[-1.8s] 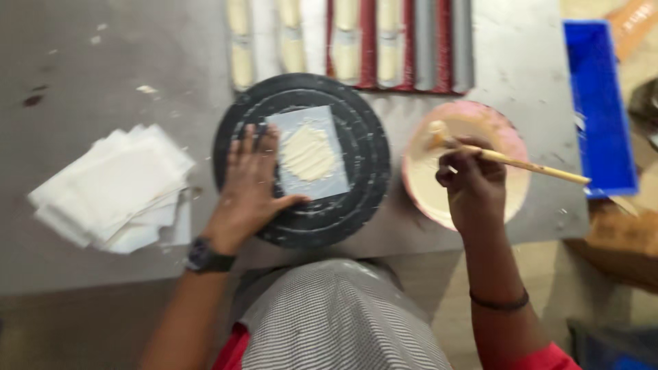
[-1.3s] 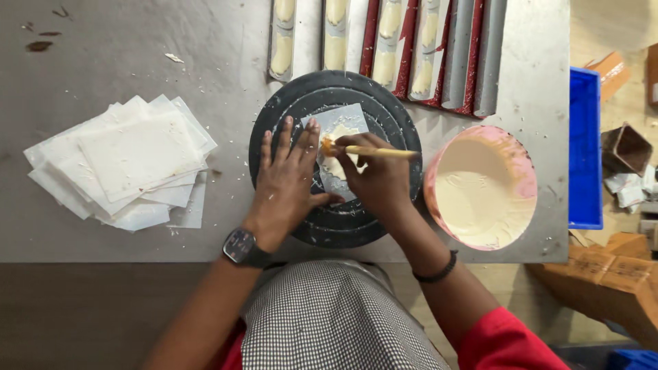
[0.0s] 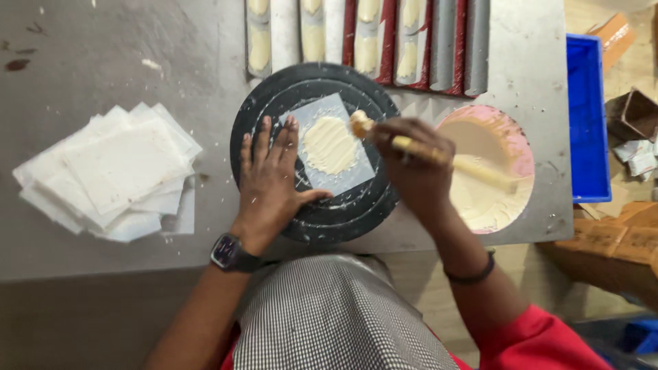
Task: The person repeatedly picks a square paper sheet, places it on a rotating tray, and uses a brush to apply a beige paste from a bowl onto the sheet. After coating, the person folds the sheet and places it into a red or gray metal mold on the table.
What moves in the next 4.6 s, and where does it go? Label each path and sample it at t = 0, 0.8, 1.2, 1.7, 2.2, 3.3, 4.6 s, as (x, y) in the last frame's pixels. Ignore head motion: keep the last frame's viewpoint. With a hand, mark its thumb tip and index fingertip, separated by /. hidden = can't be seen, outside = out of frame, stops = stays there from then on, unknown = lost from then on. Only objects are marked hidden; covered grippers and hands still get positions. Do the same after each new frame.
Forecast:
wooden-handled brush: (437, 156) (561, 204) (532, 193) stops
round black turntable: (317, 152) (323, 161) (322, 155) (329, 140) stops
square paper sheet: (328, 145) (299, 152) (300, 152) (315, 151) (320, 148) (309, 119) (332, 141)
left hand: (331, 197)/(291, 121) (283, 123)/(276, 99) (286, 121)/(281, 104) (294, 117)/(287, 104) (297, 111)/(297, 96) (297, 87)/(296, 76) (346, 114)/(364, 110)
right hand: (376, 135)/(377, 131) (527, 191)/(520, 200) (537, 181)/(537, 192) (332, 211)/(338, 203) (354, 205)/(351, 189) (345, 156)/(351, 151) (412, 150)/(436, 116)

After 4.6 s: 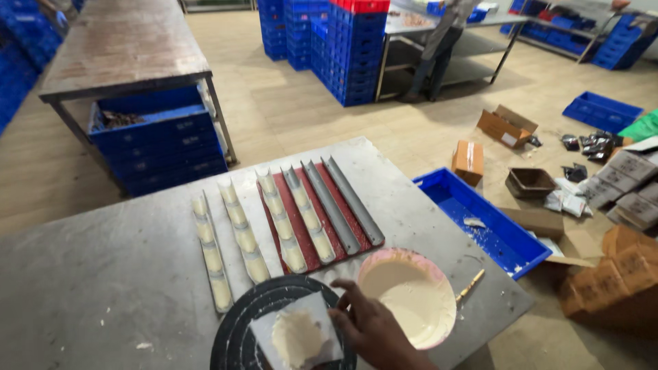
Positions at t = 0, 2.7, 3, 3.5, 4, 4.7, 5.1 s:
square paper sheet: (296, 335) (292, 179) (292, 179) (292, 179) (292, 179) hidden hidden
left hand: (293, 310)/(307, 299) outside (283, 369)/(271, 350) unknown
right hand: (333, 314)/(336, 285) (294, 158)/(301, 156) (308, 328)/(305, 311) (297, 349)/(285, 332) (290, 355)/(286, 341) (308, 349)/(310, 309) (458, 267)/(466, 270)

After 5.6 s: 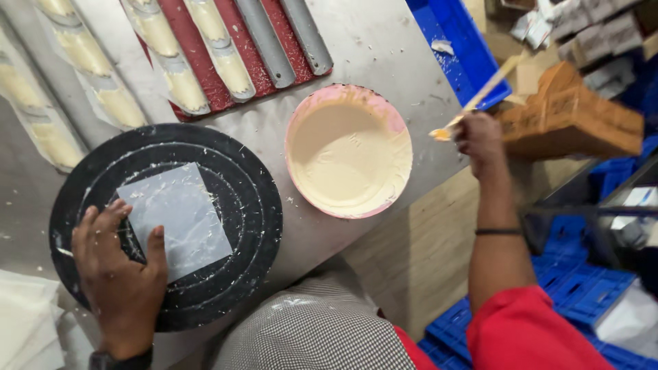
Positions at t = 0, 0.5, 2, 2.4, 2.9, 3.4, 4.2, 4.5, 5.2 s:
wooden-handled brush: (478, 98) (374, 149) (193, 232) (384, 104) (444, 147) (186, 215) (316, 168) (376, 155) (316, 160)
left hand: (159, 228)/(128, 214) (171, 228)/(143, 211) (218, 253)/(129, 205) (230, 284)/(136, 242) (206, 260)/(125, 193) (227, 249)/(134, 194) (221, 260)/(124, 216) (211, 245)/(136, 183) (219, 260)/(124, 199)
right hand: (456, 110)/(454, 119) (353, 164)/(351, 158) (175, 205)/(166, 203) (341, 128)/(343, 122) (408, 132)/(405, 121) (178, 207)/(169, 204) (266, 177)/(262, 170) (356, 163)/(353, 157) (271, 176)/(265, 167)

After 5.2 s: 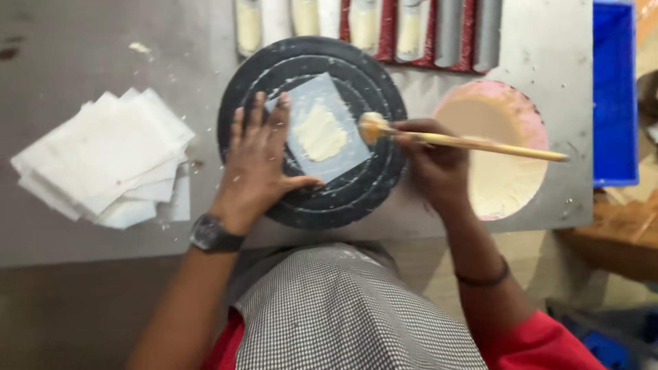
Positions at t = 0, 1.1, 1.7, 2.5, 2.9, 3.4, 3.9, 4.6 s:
wooden-handled brush: (465, 143) (397, 116) (484, 146) (547, 190) (563, 182) (493, 104) (425, 88) (390, 104)
left hand: (321, 188)/(281, 97) (325, 188)/(281, 95) (302, 163)/(274, 89) (295, 117)/(271, 66) (294, 114)/(269, 62) (305, 137)/(273, 76) (321, 168)/(283, 78) (325, 181)/(285, 95)
right hand: (410, 138)/(407, 128) (348, 120)/(349, 115) (449, 139)/(440, 134) (516, 160)/(520, 148) (529, 160)/(532, 147) (480, 107)/(464, 107) (395, 92)/(381, 90) (339, 108)/(343, 102)

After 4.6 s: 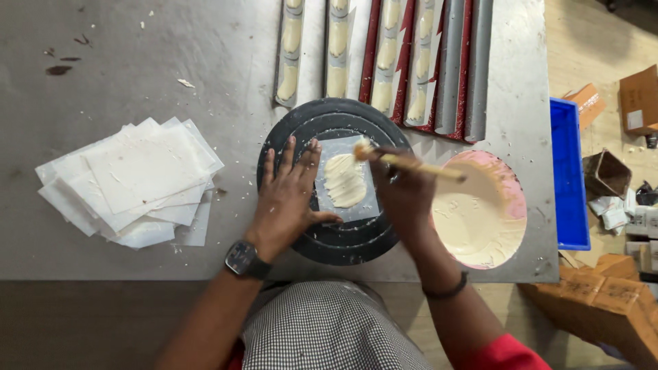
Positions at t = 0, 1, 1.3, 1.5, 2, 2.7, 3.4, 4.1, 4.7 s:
wooden-handled brush: (409, 163) (435, 179) (491, 196) (495, 213) (547, 236) (397, 171) (435, 170) (580, 230) (557, 225)
round black turntable: (337, 182) (338, 181) (347, 182) (354, 181) (355, 182) (334, 180) (343, 181) (364, 172) (382, 181)
square paper sheet: (343, 180) (342, 179) (343, 180) (342, 181) (336, 178) (344, 175) (345, 176) (311, 169) (334, 174)
left hand: (340, 223)/(315, 143) (340, 225)/(311, 146) (336, 240)/(307, 159) (335, 232)/(309, 158) (333, 229)/(320, 145) (351, 233)/(319, 144) (345, 235)/(316, 144) (292, 149)/(287, 125) (306, 152)/(303, 132)
right hand: (363, 161)/(368, 157) (382, 177)/(388, 170) (435, 186)/(438, 178) (462, 210)/(465, 205) (521, 218)/(518, 213) (364, 160)/(363, 156) (387, 168)/(389, 164) (551, 211)/(543, 211) (512, 197)/(506, 200)

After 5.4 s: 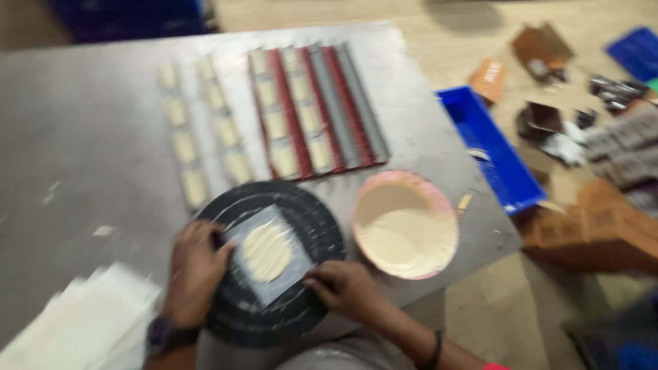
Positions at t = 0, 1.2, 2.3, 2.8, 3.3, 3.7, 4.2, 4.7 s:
square paper sheet: (267, 254) (259, 231) (259, 244) (261, 241) (357, 138) (353, 147) stops
left hand: (235, 244)/(222, 232) (221, 205)/(223, 200) (280, 257)/(258, 232) (231, 244)/(270, 237) (258, 251)/(251, 241) (263, 252)/(258, 246) (244, 250)/(243, 247) (119, 312)/(76, 286)
right hand: (306, 284)/(307, 279) (307, 238)/(305, 221) (284, 238)/(281, 222) (267, 261)/(278, 256) (356, 134)/(363, 135) (342, 139)/(352, 137) (292, 252)/(293, 244) (276, 281)/(274, 268)

